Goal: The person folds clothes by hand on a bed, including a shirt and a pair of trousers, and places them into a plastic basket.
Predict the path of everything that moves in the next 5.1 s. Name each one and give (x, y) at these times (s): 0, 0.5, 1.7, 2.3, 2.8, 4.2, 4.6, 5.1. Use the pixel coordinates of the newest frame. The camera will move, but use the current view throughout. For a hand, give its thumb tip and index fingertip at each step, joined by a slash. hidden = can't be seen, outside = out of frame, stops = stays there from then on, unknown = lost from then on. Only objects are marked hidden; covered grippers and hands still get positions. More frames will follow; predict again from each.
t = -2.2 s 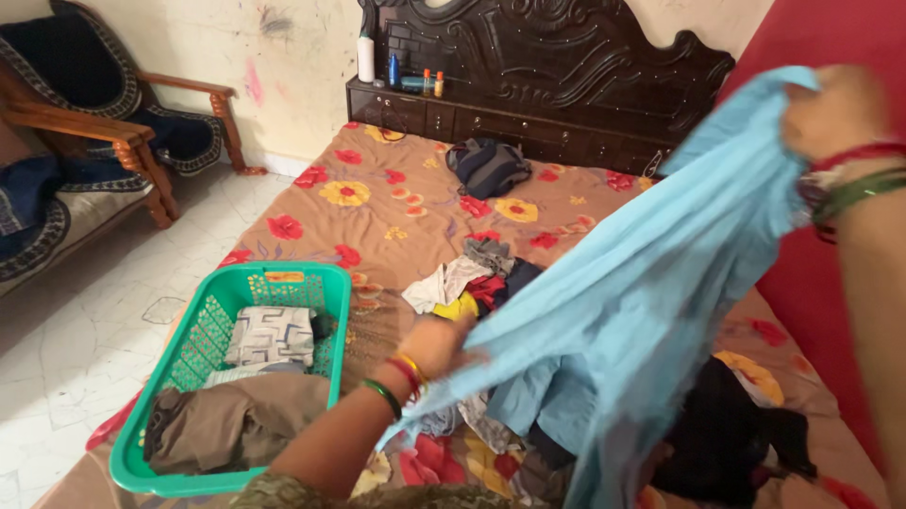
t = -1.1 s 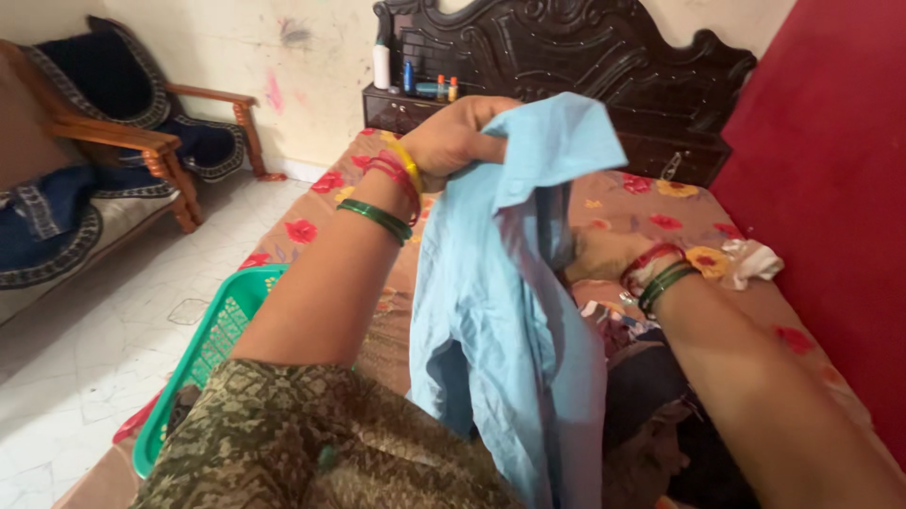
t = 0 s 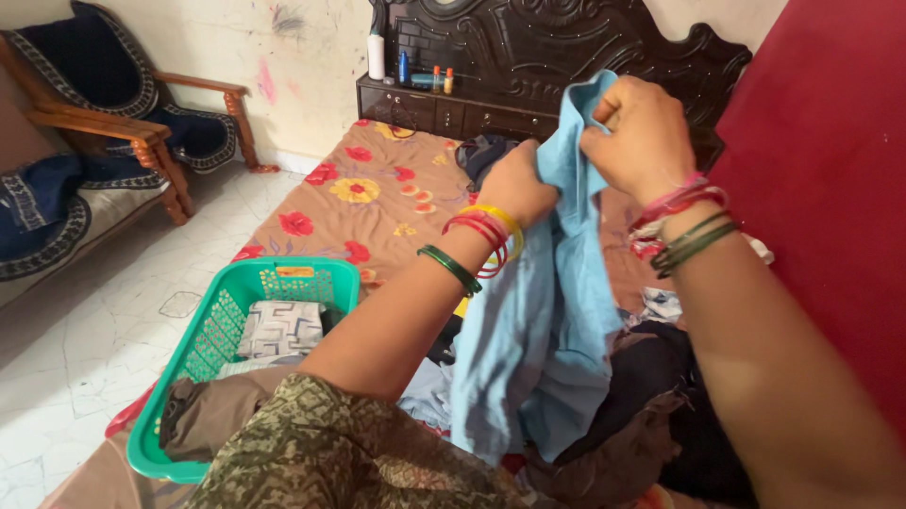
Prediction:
light blue shirt: (552, 290) (531, 279) (503, 216) (487, 232) (495, 230) (538, 286) (531, 333) (537, 353)
left hand: (554, 189)/(540, 166) (543, 168)/(539, 156) (390, 70)/(388, 61) (442, 69)/(438, 64) (479, 134)/(474, 97) (450, 188)/(446, 199) (534, 196)/(518, 205) (550, 239)/(541, 243)
right hand: (588, 130)/(604, 120) (590, 119)/(583, 128) (636, 141)/(653, 139) (651, 178)/(660, 166) (579, 197)/(582, 191) (668, 181)/(658, 192) (541, 190)/(549, 191) (536, 279)/(527, 257)

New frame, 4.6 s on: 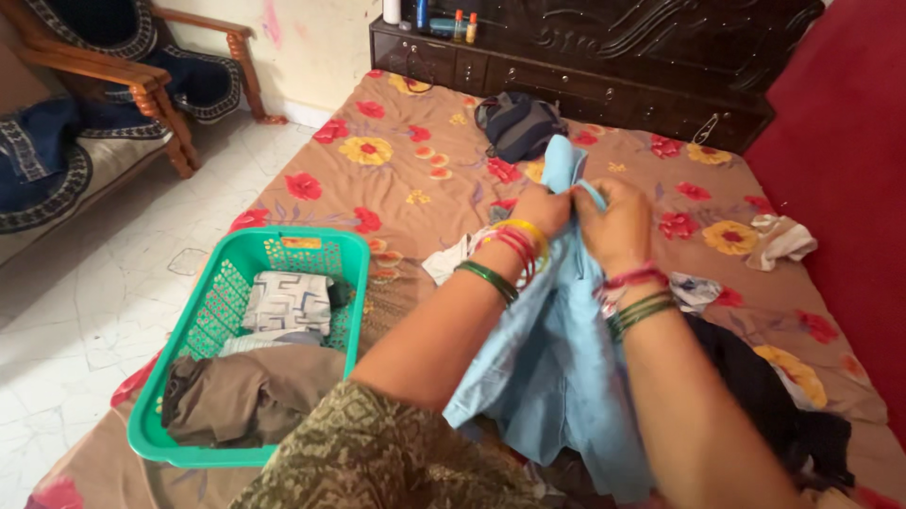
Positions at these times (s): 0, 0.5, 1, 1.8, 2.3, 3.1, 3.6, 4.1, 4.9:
light blue shirt: (559, 346) (566, 373) (600, 383) (626, 269) (656, 233) (644, 201) (728, 225) (710, 244) (681, 225)
left hand: (573, 189)/(553, 196) (588, 241)/(577, 244) (630, 291)/(646, 276) (571, 207)/(560, 180) (516, 205)/(509, 190) (525, 107)/(526, 121) (592, 252)/(579, 237) (550, 241)/(542, 239) (531, 218)/(549, 197)
right hand: (587, 190)/(596, 190) (574, 299)/(566, 272) (657, 323)/(663, 270) (687, 101)/(702, 59) (778, 24)/outside (855, 4)/outside (882, 6)/outside (893, 63)/outside (858, 29)/outside

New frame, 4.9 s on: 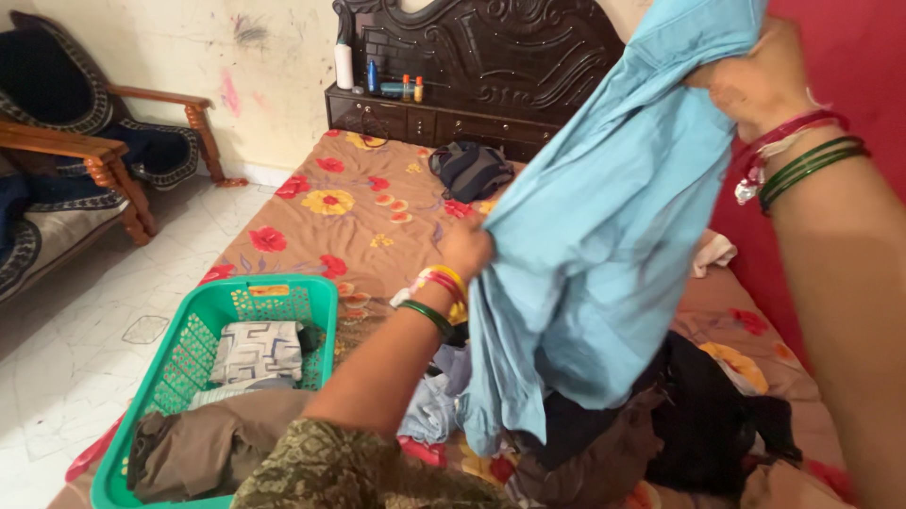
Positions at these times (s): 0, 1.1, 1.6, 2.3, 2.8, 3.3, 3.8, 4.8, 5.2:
light blue shirt: (602, 226) (611, 265) (613, 279) (567, 357) (564, 315) (599, 321) (582, 350) (544, 294) (522, 322)
left hand: (483, 236)/(496, 217) (528, 267)/(550, 240) (546, 307)/(558, 271) (543, 251)/(555, 240) (549, 259)/(511, 172) (546, 319)/(560, 279) (551, 305)/(562, 270) (494, 232)/(488, 218) (478, 233)/(476, 225)
right hand: (688, 74)/(690, 52) (644, 38)/(638, 38) (666, 61)/(686, 71) (572, 271)/(555, 232) (561, 204)/(554, 206) (599, 173)/(597, 193) (605, 222)/(608, 230) (621, 275)/(623, 254) (581, 306)/(572, 223)

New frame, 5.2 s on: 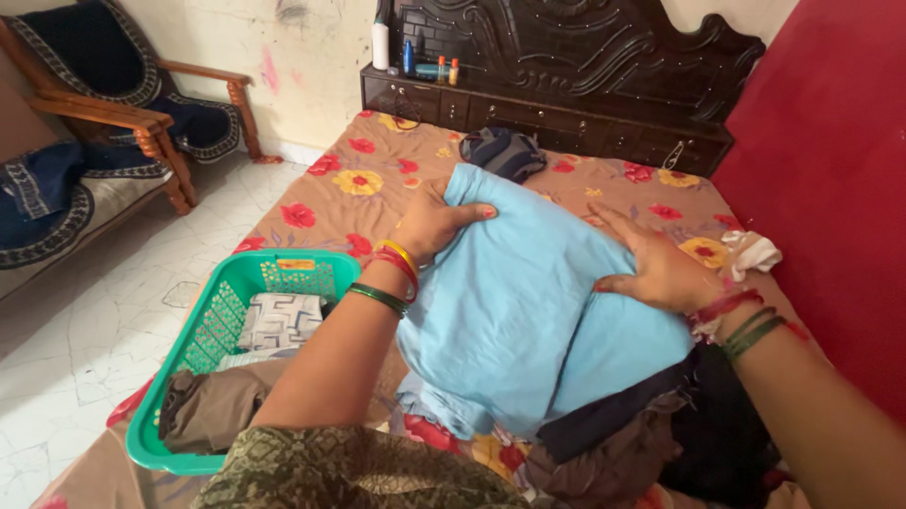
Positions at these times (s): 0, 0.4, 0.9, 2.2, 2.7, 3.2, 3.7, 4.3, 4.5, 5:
light blue shirt: (531, 304) (513, 287) (560, 241) (529, 288) (585, 264) (566, 247) (587, 232) (533, 259) (566, 266) (583, 306)
left hand: (490, 211)/(489, 203) (481, 199)/(455, 198) (570, 312)/(560, 284) (554, 239)/(549, 217) (560, 295)/(568, 210) (592, 253)/(585, 210) (523, 253)/(550, 274) (457, 224)/(509, 196) (486, 253)/(531, 224) (515, 284)/(561, 264)
right hand: (593, 290)/(589, 204) (586, 253)/(561, 242) (581, 231)/(578, 192) (537, 315)/(553, 199) (633, 239)/(615, 230) (564, 265)/(588, 206) (593, 244)/(621, 209) (569, 284)/(569, 230) (537, 301)/(561, 240) (659, 315)/(644, 303)

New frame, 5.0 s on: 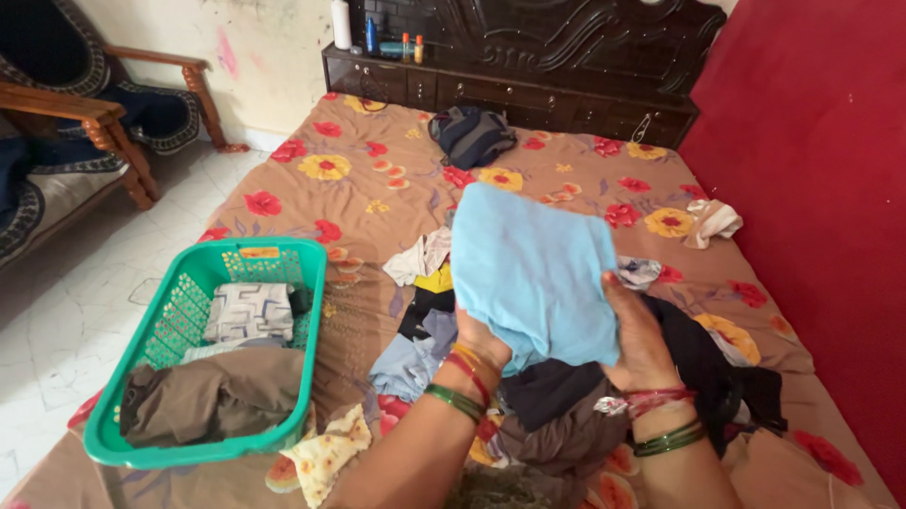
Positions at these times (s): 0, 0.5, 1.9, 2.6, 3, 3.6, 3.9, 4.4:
light blue shirt: (535, 276) (562, 278) (214, 347) (228, 352) (241, 358) (211, 351) stops
left hand: (468, 258)/(513, 236) (472, 255)/(522, 258) (190, 373)/(122, 356) (202, 350)/(171, 364) (211, 350)/(200, 364) (228, 370)/(198, 349) (227, 369)/(196, 347) (219, 358)/(182, 344)
right hand: (607, 280)/(594, 269) (598, 288)/(589, 266) (222, 372)/(233, 323) (234, 384)/(226, 330) (227, 337)/(244, 296) (224, 404)/(211, 349) (224, 403)/(209, 348) (192, 323)/(187, 315)

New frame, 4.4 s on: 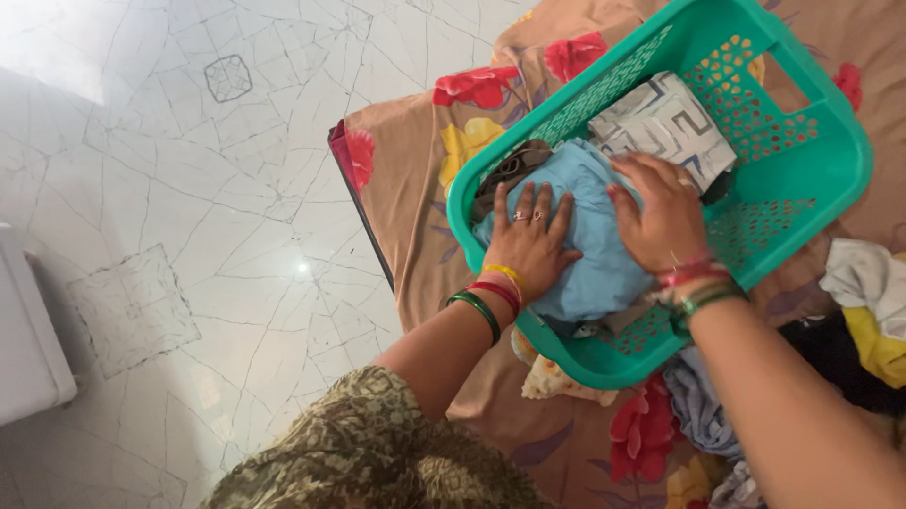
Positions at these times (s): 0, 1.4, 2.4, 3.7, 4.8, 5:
light blue shirt: (580, 233) (586, 243) (534, 249) stops
left hand: (580, 253)/(567, 191) (560, 256)/(572, 215) outside outside outside outside
right hand: (609, 193)/(613, 170) (574, 314)/(631, 260) outside outside outside outside

